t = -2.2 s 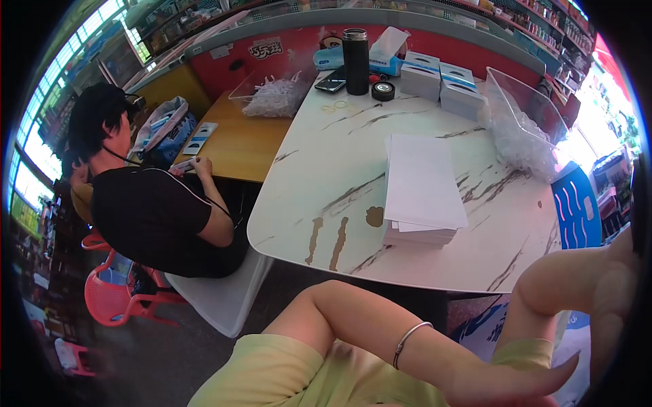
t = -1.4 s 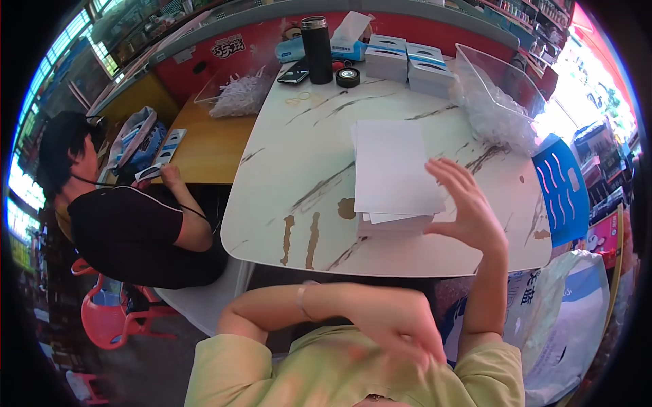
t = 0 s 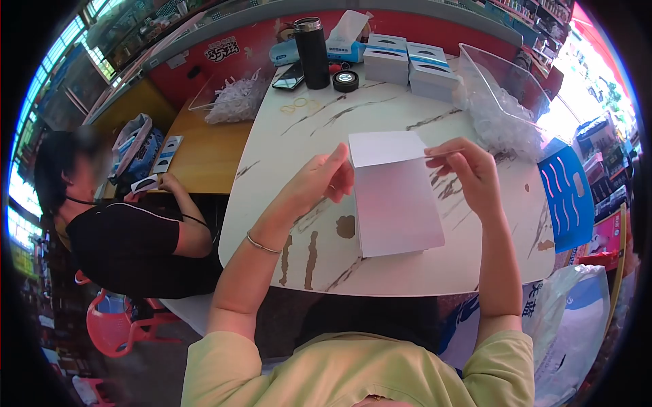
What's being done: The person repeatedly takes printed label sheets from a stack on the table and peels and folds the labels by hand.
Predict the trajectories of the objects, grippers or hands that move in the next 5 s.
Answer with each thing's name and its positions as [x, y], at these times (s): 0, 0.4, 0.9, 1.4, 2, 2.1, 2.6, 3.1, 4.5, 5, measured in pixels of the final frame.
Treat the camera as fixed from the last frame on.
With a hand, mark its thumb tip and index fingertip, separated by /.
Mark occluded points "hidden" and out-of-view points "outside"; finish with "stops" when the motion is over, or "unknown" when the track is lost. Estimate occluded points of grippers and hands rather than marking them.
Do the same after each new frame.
printed umbrella label sheet: [387, 149] [378, 135] [377, 191] [373, 264] [369, 260] [367, 259] [369, 252] [386, 239] [400, 230] [400, 230]
left hand: [347, 147]/[350, 183] [349, 128]/[357, 108] [346, 171]/[360, 159] [352, 253]/[374, 207] [342, 261]/[369, 230] [341, 259]/[368, 230] [347, 257]/[371, 234] [344, 237]/[336, 199] [360, 247]/[353, 208] [359, 244]/[354, 207]
right hand: [442, 161]/[434, 159] [429, 167]/[427, 157] [420, 196]/[420, 196] [412, 268]/[414, 263] [409, 253]/[413, 235] [401, 258]/[411, 233] [395, 250]/[416, 218] [420, 237]/[433, 215] [429, 226]/[448, 198] [429, 226]/[449, 199]

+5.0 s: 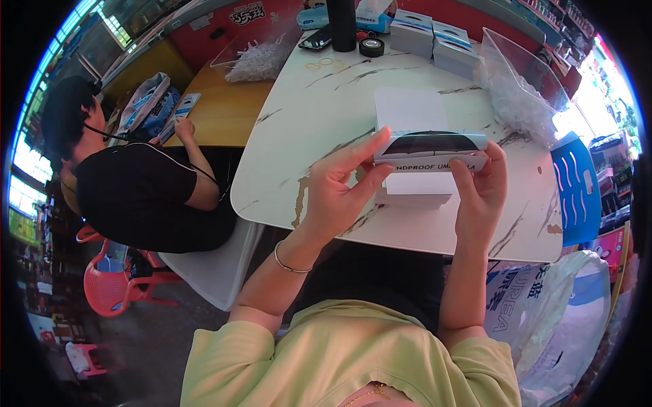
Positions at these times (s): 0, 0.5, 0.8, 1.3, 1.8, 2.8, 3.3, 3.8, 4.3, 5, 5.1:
right hand: [454, 161]/[473, 139] [453, 165]/[465, 146] [450, 165]/[461, 149] [449, 165]/[460, 149] unknown

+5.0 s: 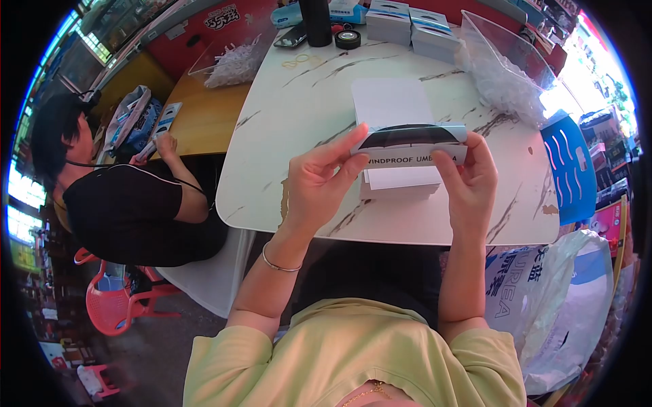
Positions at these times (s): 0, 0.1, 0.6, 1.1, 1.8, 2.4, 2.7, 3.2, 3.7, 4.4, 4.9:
printed umbrella label sheet: [410, 146] [409, 145] [408, 143] [405, 141] [403, 144] [411, 141] [416, 139] [403, 137] [399, 98] [414, 54] [419, 57]
left hand: [364, 161]/[360, 126] [364, 161]/[362, 125] [362, 161]/[361, 126] [361, 161]/[358, 124] [356, 158]/[352, 123] [369, 161]/[365, 128] [373, 162]/[371, 129] [361, 142]/[354, 109] [350, 87]/[355, 68] [313, 78]/[336, 88] [326, 90]/[342, 99]
right hand: [435, 152]/[446, 135] [436, 151]/[446, 135] [435, 151]/[445, 135] [434, 150]/[448, 139] [445, 144]/[443, 147] [410, 153]/[449, 124] [416, 144]/[449, 125] [457, 134]/[448, 129] [452, 102]/[447, 99] [444, 56]/[442, 56] [449, 62]/[447, 63]

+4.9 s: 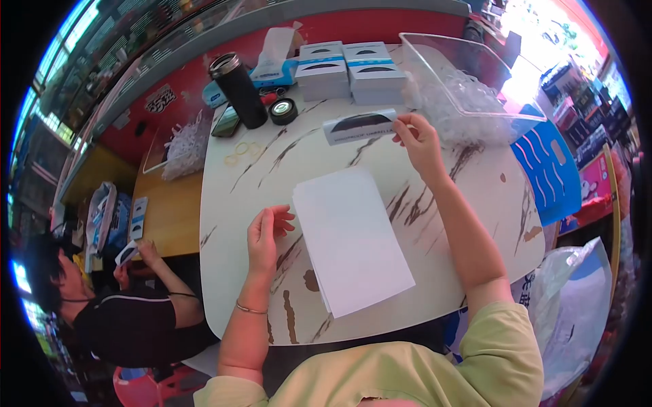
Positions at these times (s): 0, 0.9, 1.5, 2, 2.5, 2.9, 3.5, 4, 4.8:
printed umbrella label sheet: [361, 127] [598, 142] hidden hidden hidden hidden hidden hidden hidden
printed umbrella label sheet: [351, 239] [351, 239] [352, 237] [348, 235] [350, 235] [355, 171] [325, 191] [308, 206] [301, 199]
left hand: [268, 210]/[288, 209] [283, 212]/[293, 211] [310, 228]/[302, 213] [306, 230]/[294, 212] [312, 233]/[294, 201] [298, 230]/[281, 202] [302, 252]/[311, 248] [289, 241]/[291, 206] [287, 242]/[283, 204]
right hand: [395, 124]/[393, 123] [602, 170]/[605, 135] [360, 199]/[356, 161] [356, 185]/[355, 160] [369, 167]/[369, 159] [405, 115]/[396, 117] [376, 133]/[377, 121] [319, 263]/[310, 260] [313, 269]/[311, 263]

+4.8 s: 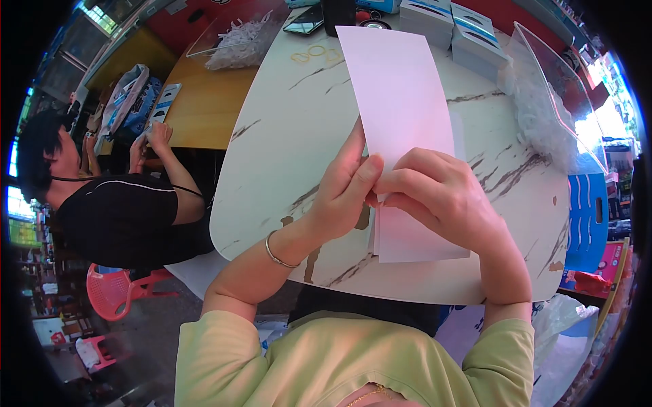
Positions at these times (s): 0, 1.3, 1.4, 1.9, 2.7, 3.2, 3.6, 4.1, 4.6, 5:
printed umbrella label sheet: [401, 114] [397, 118] [396, 116] [399, 114] [402, 119] [406, 122] [410, 124] stops
left hand: [376, 154]/[376, 111] [377, 156]/[392, 131] [376, 154]/[392, 128] [380, 158]/[395, 135] [382, 160]/[394, 129] [383, 160]/[401, 145] [385, 162]/[404, 151] [384, 162]/[401, 149] [385, 162]/[402, 150] [383, 162]/[402, 156]

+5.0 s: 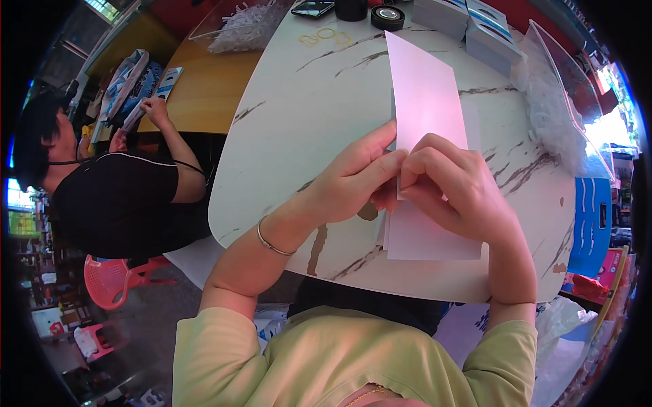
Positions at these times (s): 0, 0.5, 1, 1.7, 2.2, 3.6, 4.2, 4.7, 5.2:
printed umbrella label sheet: [428, 112] [434, 117] [436, 95] [379, 37] [450, 92] [459, 140] [479, 133] [463, 133] [462, 137]
left hand: [402, 149]/[420, 143] [394, 144]/[412, 123] [378, 135]/[402, 106] [327, 94]/[347, 69] [367, 130]/[400, 99] [426, 142]/[472, 108] [432, 154]/[436, 92] [415, 153]/[412, 89] [412, 154]/[412, 100]
right hand: [412, 188]/[420, 181] [453, 174]/[465, 168] [589, 115]/[592, 107] [412, 269]/[389, 193] [519, 152]/[526, 123] [491, 156]/[506, 127] [505, 158]/[516, 138] [493, 159]/[505, 134] [494, 160]/[504, 139]

